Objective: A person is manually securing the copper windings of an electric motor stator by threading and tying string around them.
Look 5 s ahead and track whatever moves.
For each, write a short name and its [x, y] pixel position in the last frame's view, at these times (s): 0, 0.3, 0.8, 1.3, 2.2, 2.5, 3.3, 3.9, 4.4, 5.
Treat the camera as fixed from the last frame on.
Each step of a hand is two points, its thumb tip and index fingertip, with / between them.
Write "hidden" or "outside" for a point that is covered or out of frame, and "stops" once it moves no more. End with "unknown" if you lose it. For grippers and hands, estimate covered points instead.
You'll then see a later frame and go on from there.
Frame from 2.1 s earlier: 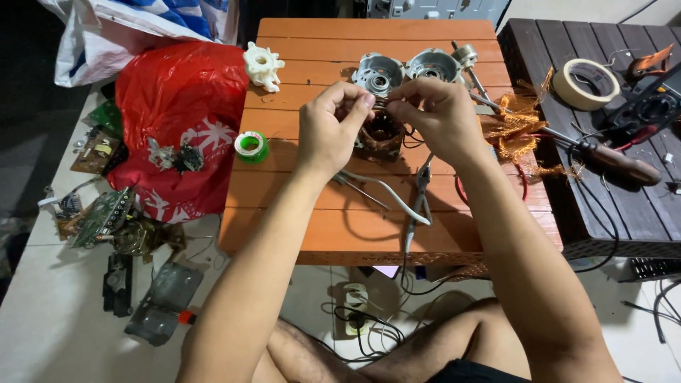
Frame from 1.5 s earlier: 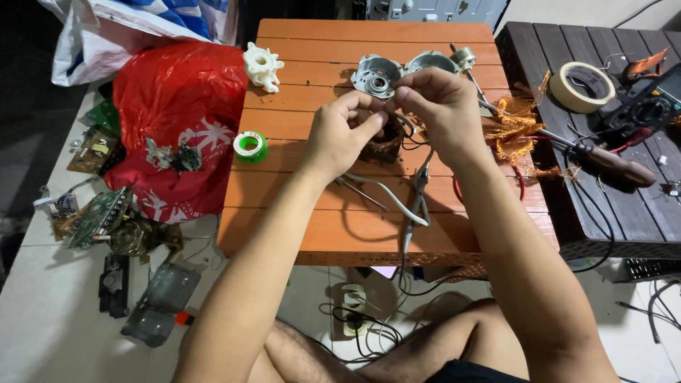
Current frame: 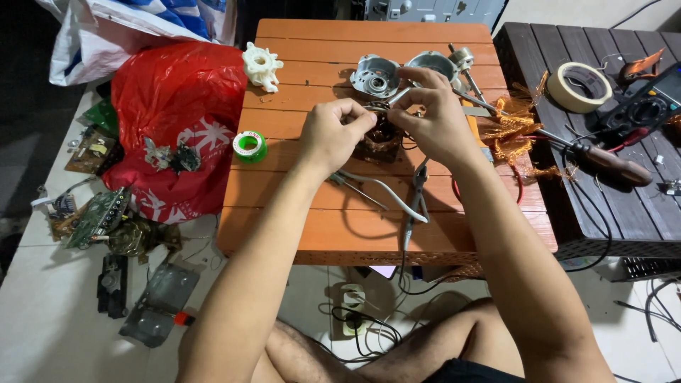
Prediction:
motor stator with copper windings: [380, 132] [380, 132] [380, 132] [380, 132] [374, 132] [376, 135] [375, 134] [377, 135] [393, 137] [385, 143]
thin binding string: [382, 113] [379, 115] [378, 116] [375, 119] [366, 154] [375, 153] [374, 161] [373, 168] [394, 130] [375, 129]
left hand: [370, 117]/[370, 127] [367, 112]/[368, 121] [366, 111]/[368, 119] [367, 112]/[370, 116] [358, 163]/[353, 171] [366, 163]/[365, 181] [366, 176]/[365, 190] [363, 188]/[369, 198] [386, 134]/[390, 145] [375, 154]/[377, 144]
right hand: [389, 114]/[396, 123] [390, 125]/[392, 125] [385, 134]/[387, 134] [375, 138]/[380, 141] [380, 139]/[376, 141] [380, 141]/[375, 142] [377, 136]/[378, 139] [382, 127]/[383, 130] [405, 119]/[380, 123] [382, 119]/[369, 130]

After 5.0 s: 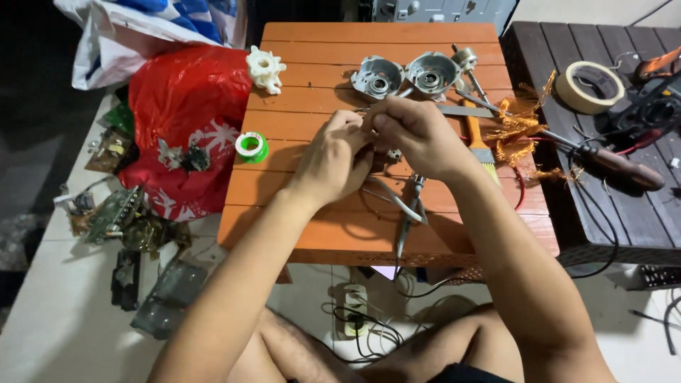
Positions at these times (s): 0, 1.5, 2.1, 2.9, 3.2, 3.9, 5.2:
thin binding string: [371, 130] [388, 119] [398, 106] [383, 123] [384, 123] [381, 122] [378, 127]
left hand: [373, 154]/[374, 144] [380, 141]/[378, 139] [381, 141]/[377, 142] [373, 128]/[370, 131] stops
right hand: [378, 120]/[365, 130] [406, 105]/[387, 93] [407, 82]/[403, 73] [393, 120]/[401, 97] [394, 121]/[397, 109] [391, 122]/[387, 114] [385, 129]/[384, 119]

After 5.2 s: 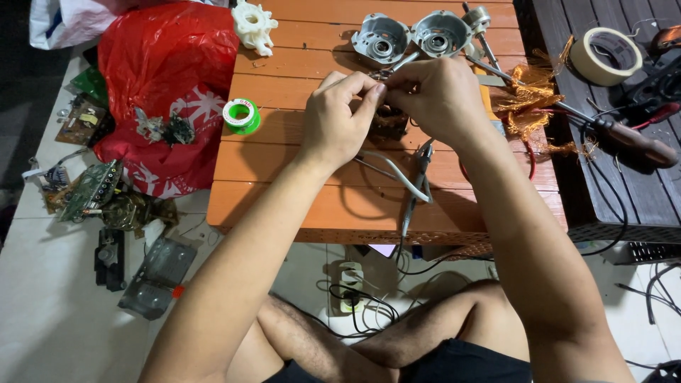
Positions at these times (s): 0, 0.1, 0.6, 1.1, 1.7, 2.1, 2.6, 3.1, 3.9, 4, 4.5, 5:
right hand: [393, 93]/[391, 82] [394, 93]/[392, 83] [395, 94]/[389, 81] [391, 99]/[386, 88] [400, 91]/[393, 83] [402, 81]/[400, 75] [398, 88]/[391, 81] [395, 91]/[391, 81] [392, 101]/[393, 96] [393, 104]/[390, 97] [399, 80]/[397, 73] [395, 78]/[396, 72]

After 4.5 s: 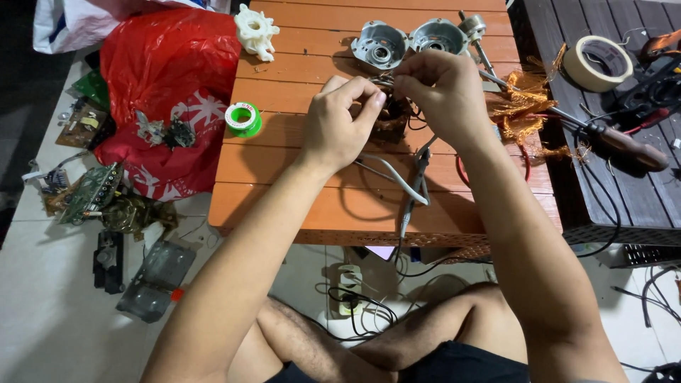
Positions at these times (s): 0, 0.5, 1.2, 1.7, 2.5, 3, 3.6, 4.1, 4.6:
thin binding string: [390, 88] [386, 91] [381, 88] [382, 88] [382, 95] [384, 104] [390, 106] [388, 107] [391, 124]
right hand: [398, 85]/[396, 79] [394, 84]/[395, 78] [393, 89]/[392, 81] [391, 89]/[391, 79] [391, 100]/[390, 92] [395, 114]/[398, 116] [397, 124]/[399, 123] [385, 149]/[389, 115] [388, 144]/[395, 140]

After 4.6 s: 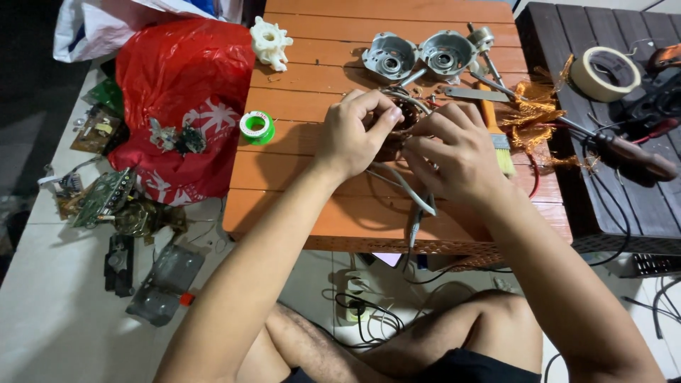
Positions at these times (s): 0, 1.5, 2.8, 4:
thin binding string: [404, 132] [418, 117] [393, 97] [409, 80]
left hand: [397, 110]/[396, 117] [403, 136]/[397, 135] [384, 100]/[386, 100] [395, 132]/[394, 107]
right hand: [401, 152]/[408, 148] [430, 81]/[431, 86] [402, 102]/[402, 102] [414, 76]/[415, 70]

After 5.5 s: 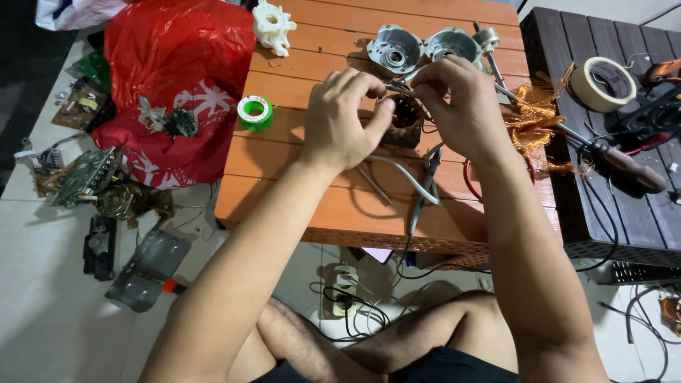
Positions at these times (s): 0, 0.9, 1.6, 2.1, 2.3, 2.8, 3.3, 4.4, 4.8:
thin binding string: [410, 91] [407, 103] [408, 105] [408, 105] [409, 104] [410, 103] [410, 104] [404, 108] [399, 110]
left hand: [388, 101]/[381, 96] [383, 133]/[389, 97] [383, 134]/[387, 99] [378, 141]/[390, 88] [389, 144]/[390, 89] [395, 146]/[389, 96] [392, 142]/[389, 94] stops
right hand: [422, 93]/[417, 85] [415, 106]/[412, 101] [414, 109]/[412, 105] [414, 108]/[411, 104] [413, 107]/[412, 101] [415, 107]/[410, 101] [414, 107]/[413, 102] [409, 113]/[405, 109] [405, 114]/[402, 113]

